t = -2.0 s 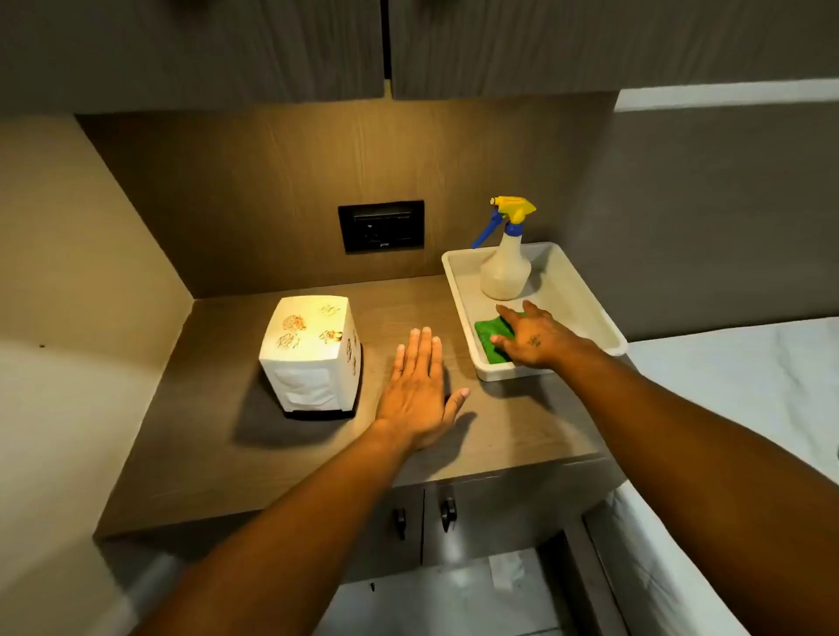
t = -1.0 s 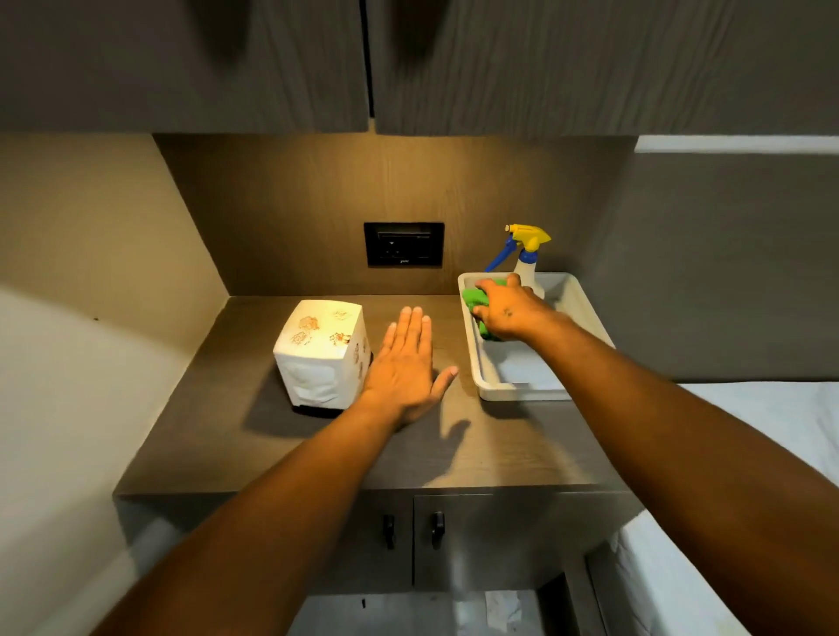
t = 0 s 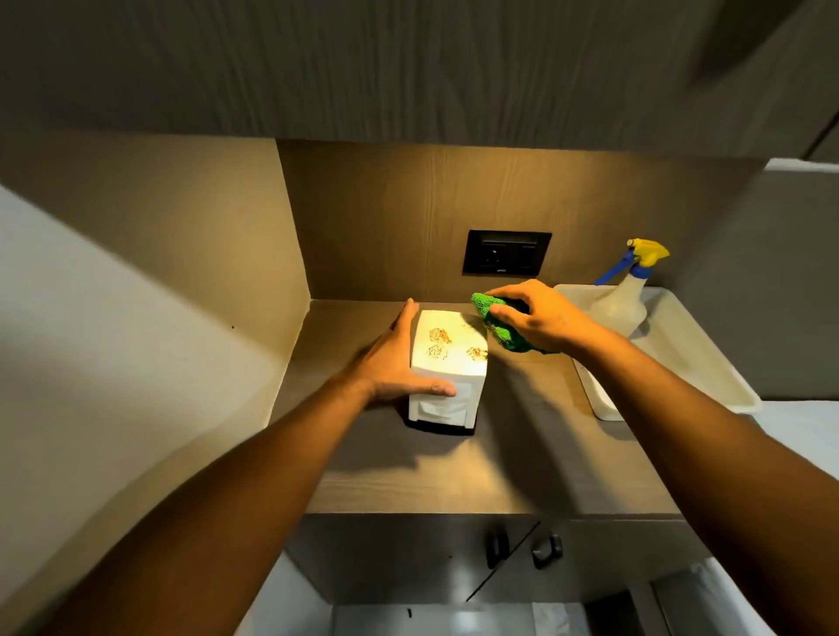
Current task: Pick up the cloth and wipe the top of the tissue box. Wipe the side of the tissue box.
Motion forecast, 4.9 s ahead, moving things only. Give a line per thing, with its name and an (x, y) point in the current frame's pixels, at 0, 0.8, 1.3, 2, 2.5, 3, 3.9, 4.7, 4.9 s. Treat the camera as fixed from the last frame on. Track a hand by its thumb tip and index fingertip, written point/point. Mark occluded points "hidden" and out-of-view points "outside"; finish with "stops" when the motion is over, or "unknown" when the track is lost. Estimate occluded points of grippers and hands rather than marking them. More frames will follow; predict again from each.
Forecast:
green cloth: (501, 321) (476, 323) (455, 318) (465, 328) (461, 326) (454, 329) (492, 337) (530, 398) (522, 413)
left hand: (456, 388)/(411, 300) (464, 394)/(426, 318) (467, 392)/(428, 318) (471, 391)/(434, 318) (470, 392)/(431, 320) (473, 393)/(433, 320) (470, 398)/(431, 320) (500, 333)/(442, 278) (498, 335)/(466, 302)
right hand: (491, 306)/(484, 294) (472, 317)/(459, 303) (446, 308)/(440, 294) (460, 321)/(449, 307) (458, 316)/(448, 303) (445, 323)/(437, 308) (493, 319)/(482, 310) (544, 368)/(533, 360) (541, 387)/(527, 379)

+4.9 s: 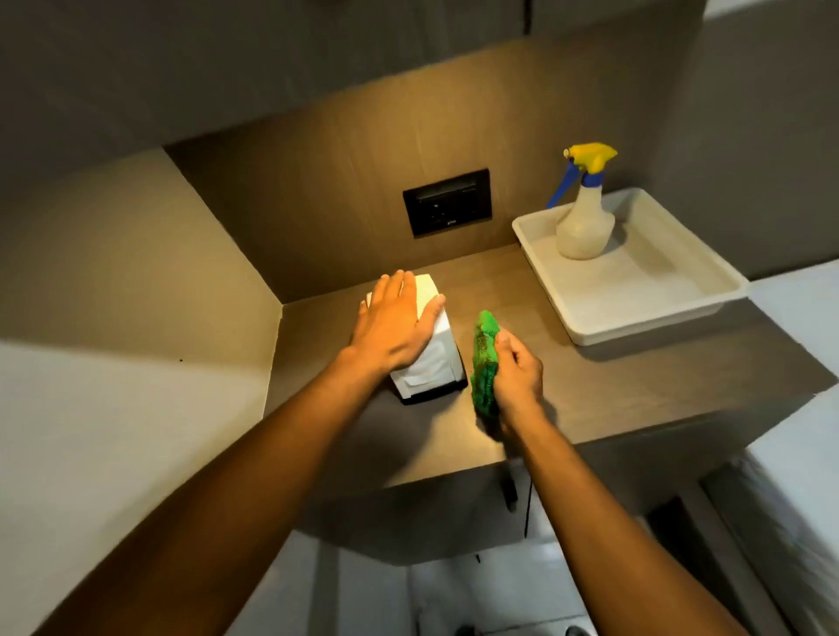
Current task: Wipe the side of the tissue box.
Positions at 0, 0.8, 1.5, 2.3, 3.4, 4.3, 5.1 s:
green cloth: (485, 366) (448, 338) (452, 347) (448, 321) (446, 312) (449, 321) (463, 367)
left hand: (439, 296)/(407, 271) (428, 312)/(415, 278) (425, 307)/(416, 271) (421, 311)/(416, 277) stops
right hand: (501, 335)/(486, 331) (462, 319)/(458, 312) (465, 315)/(454, 328) (457, 292)/(447, 291) (443, 282)/(440, 276) (451, 291)/(448, 284) (455, 344)/(441, 326)

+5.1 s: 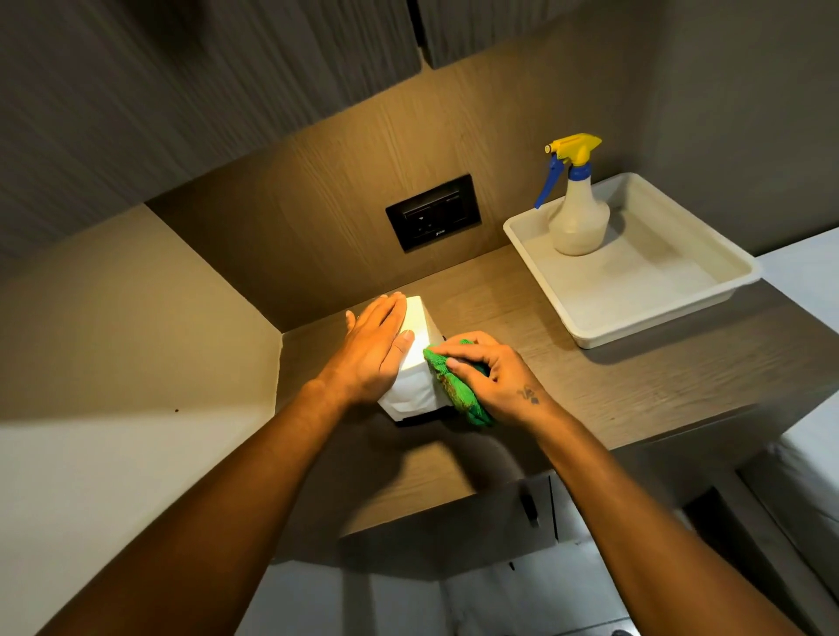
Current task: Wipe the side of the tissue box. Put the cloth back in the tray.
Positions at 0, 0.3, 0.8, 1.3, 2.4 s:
green cloth: (460, 387) (458, 362) (441, 318) (450, 371) (585, 301)
left hand: (407, 331)/(400, 296) (409, 331)/(400, 295) (410, 331)/(401, 295) (408, 330)/(400, 295) (555, 367)/(517, 336)
right hand: (450, 363)/(433, 346) (457, 328)/(448, 316) (442, 290)/(438, 280) (453, 342)/(449, 324) (570, 291)/(574, 275)

